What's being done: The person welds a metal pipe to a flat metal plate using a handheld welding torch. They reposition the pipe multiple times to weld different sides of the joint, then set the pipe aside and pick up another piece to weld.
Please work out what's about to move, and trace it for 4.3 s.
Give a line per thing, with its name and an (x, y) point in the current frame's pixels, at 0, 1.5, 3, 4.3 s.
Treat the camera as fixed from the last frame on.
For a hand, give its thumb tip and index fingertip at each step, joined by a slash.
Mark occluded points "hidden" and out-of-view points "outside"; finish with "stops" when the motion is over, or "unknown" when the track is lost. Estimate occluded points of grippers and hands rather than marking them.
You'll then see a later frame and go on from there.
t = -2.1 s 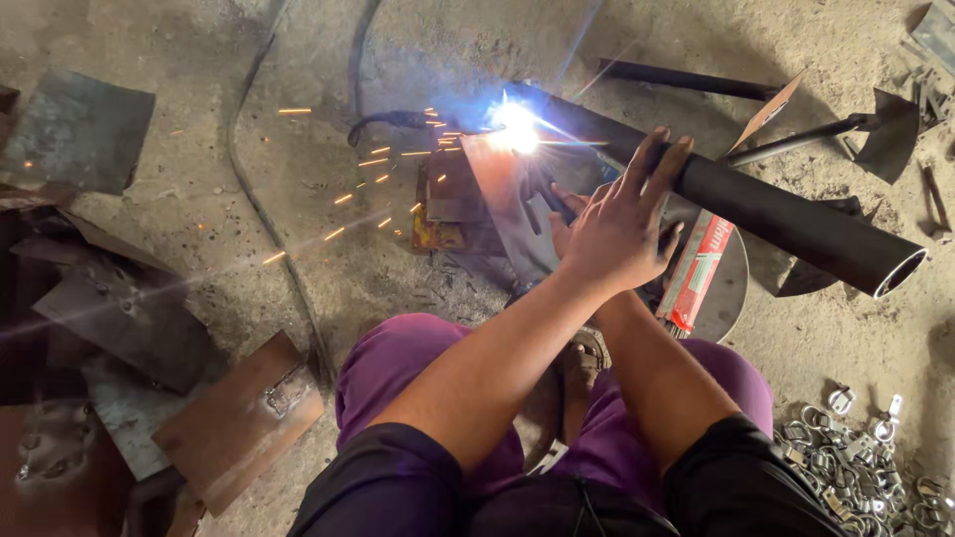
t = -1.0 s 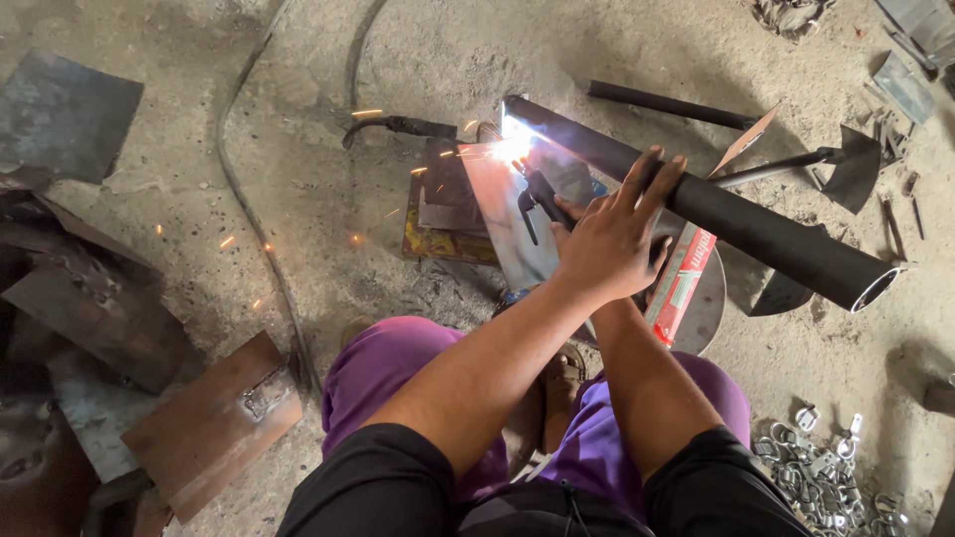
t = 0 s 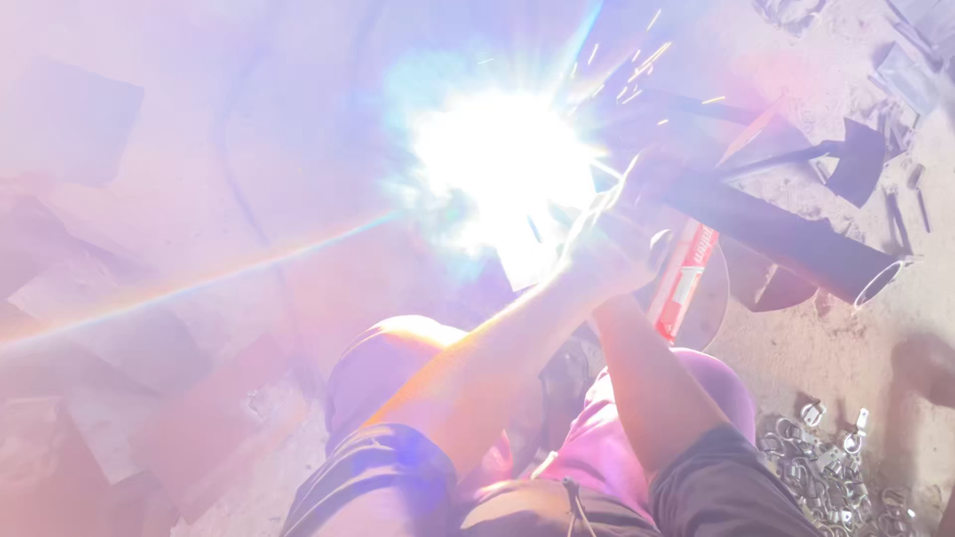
metal pipe with attached flat plate: (692, 195) (634, 181) stops
black welding electrode holder: hidden (620, 298) (724, 342) (689, 320)
left hand: (663, 239)/(675, 156) (420, 270)/(415, 253) (625, 360)/(609, 346) (568, 395)/(554, 390)
right hand: (551, 225)/(559, 192) (611, 338)/(608, 309) (729, 359)/(700, 334) (682, 336)/(669, 324)

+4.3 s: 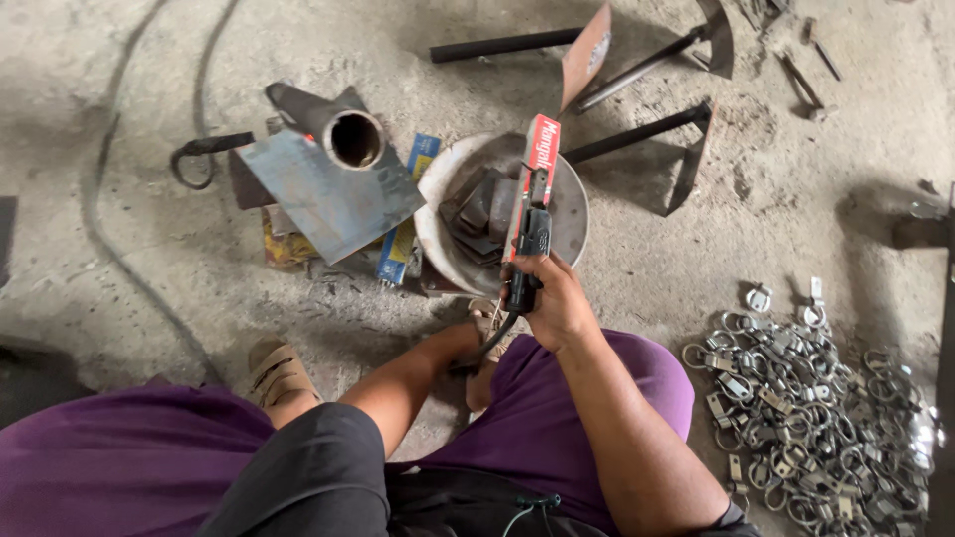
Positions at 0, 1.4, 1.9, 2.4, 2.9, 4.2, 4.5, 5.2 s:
metal pipe with attached flat plate: (318, 122) (318, 122) (318, 122) (318, 122) (318, 122) (270, 86) (159, 81) (102, 140)
black welding electrode holder: (530, 242) (413, 244) (405, 258) (404, 261) (443, 254) (529, 204) (462, 212) (457, 232)
thin welding rod: hidden (176, 305) (247, 309) (281, 295) (288, 245) (477, 78) (384, 144) (382, 166)
left hand: (489, 355)/(479, 354) (128, 269)/(142, 260) (311, 262)/(310, 249) (331, 270)/(334, 255) (247, 268)/(237, 255) outside (193, 61)/(159, 48) (169, 120)/(152, 117)
right hand: (525, 259)/(516, 252) (413, 279)/(425, 239) (411, 291)/(412, 246) (409, 293)/(411, 251) (438, 253)/(437, 256) (488, 211)/(522, 196) (426, 250)/(467, 205) (420, 272)/(468, 205)

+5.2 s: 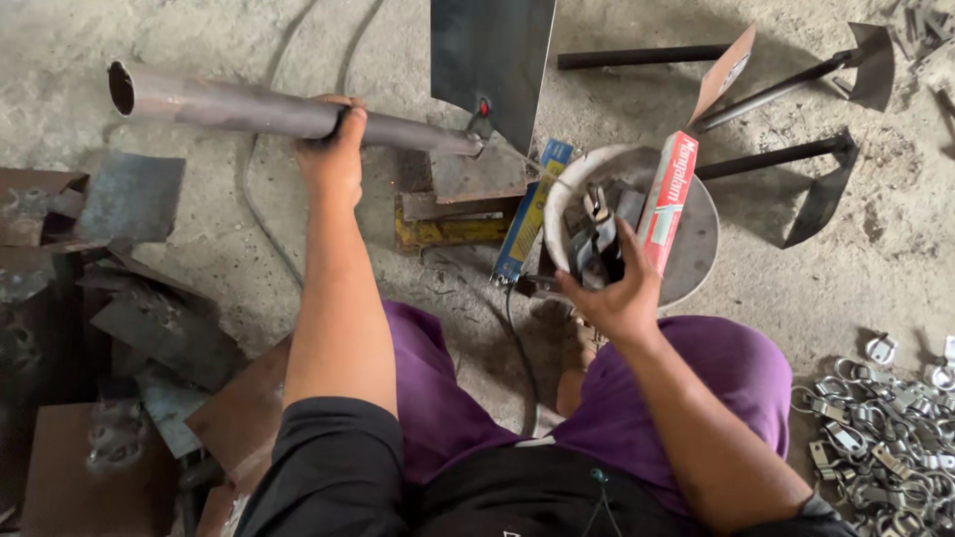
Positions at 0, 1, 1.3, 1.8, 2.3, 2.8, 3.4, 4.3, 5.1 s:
metal pipe with attached flat plate: (316, 119) (300, 144) (296, 145) (295, 139) (286, 140) (287, 137) (309, 131) (287, 135) (283, 136)
black welding electrode holder: (603, 239) (602, 196) (546, 214) (539, 225) (571, 209) (586, 210) (566, 227) (587, 213) (589, 212)
thin welding rod: (540, 167) (542, 129) (496, 154) (504, 148) (514, 142) (529, 136) stops
left hand: (360, 106)/(347, 102) (308, 126)/(296, 119) (293, 127)/(286, 124) (294, 121)/(290, 117) (288, 124)/(284, 116) (291, 124)/(284, 119) (319, 108)/(310, 110) (302, 121)/(295, 117) (302, 120)/(296, 119)
right hand: (561, 272)/(617, 214) (557, 219)/(592, 188) (529, 254)/(571, 187) (528, 257)/(561, 195) (533, 246)/(571, 192) (544, 238)/(586, 198) (543, 256)/(569, 205) (543, 248)/(584, 201) (546, 247)/(590, 202)

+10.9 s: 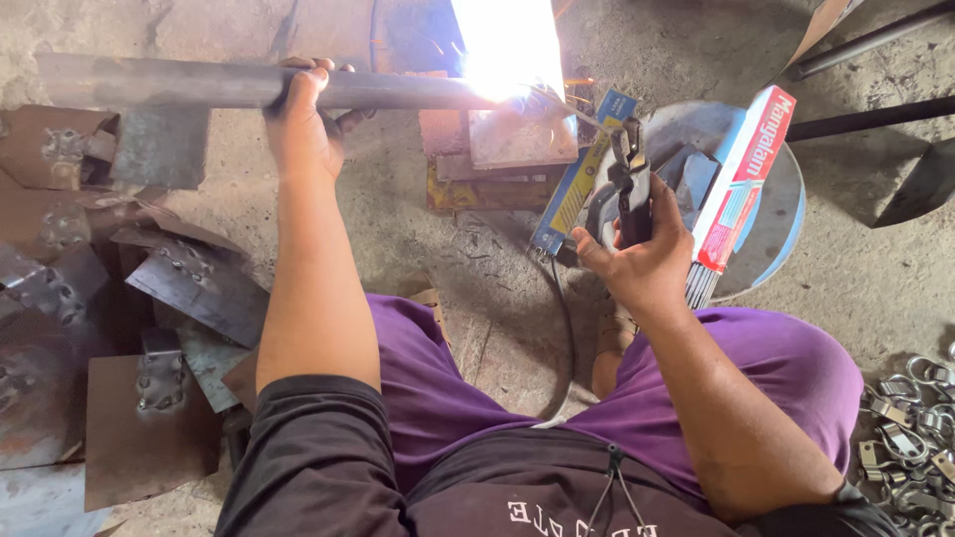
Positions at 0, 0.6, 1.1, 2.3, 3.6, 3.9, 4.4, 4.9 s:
metal pipe with attached flat plate: (301, 88) (318, 77) (314, 74) (319, 72) (318, 66) stops
black welding electrode holder: (630, 194) (648, 182) (630, 172) stops
thin welding rod: (579, 112) (573, 96) (569, 97) (572, 91) (581, 96) (586, 90) (575, 97) (572, 99)
left hand: (319, 77)/(307, 65) (352, 66)/(331, 53) (362, 62)/(343, 53) (368, 60)/(347, 52) (368, 56)/(350, 48) (369, 50)/(353, 50) (365, 46)/(347, 43) (363, 49)/(321, 44)
right hand: (577, 234)/(633, 178) (599, 224)/(668, 161) (588, 215)/(652, 153) (591, 213)/(657, 150) (595, 214)/(658, 154) (594, 213)/(659, 152) (590, 215)/(653, 155) (585, 215)/(651, 155)

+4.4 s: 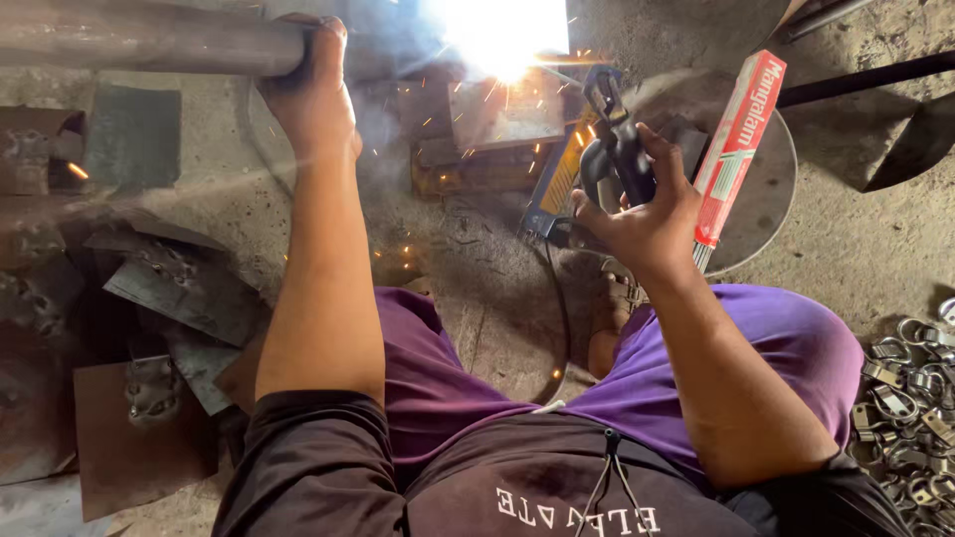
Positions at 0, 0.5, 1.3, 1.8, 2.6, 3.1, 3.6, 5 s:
metal pipe with attached flat plate: (284, 48) (285, 48) (289, 42) (292, 35) (306, 29) (322, 24) (319, 23) (364, 35)
black welding electrode holder: (622, 145) (619, 150) (599, 179) (587, 199) (580, 204) (581, 200) (578, 197) (707, 139)
thin welding rod: (558, 72) (555, 73) (551, 97) (548, 110) (549, 115) (549, 109) (547, 107) (719, 16)
left hand: (334, 27)/(314, 24) (332, 30)/(288, 26) (333, 9)/(319, 20) (342, 7)/(330, 20) (373, 2)/(361, 15) outside/(373, 11) outside/(365, 8) (443, 23)/(420, 24)
right hand: (579, 195)/(641, 129) (574, 195)/(639, 129) (560, 215)/(616, 168) (551, 226)/(597, 186) (542, 233)/(585, 202) (532, 224)/(573, 204) (529, 222)/(568, 201) (636, 160)/(705, 125)

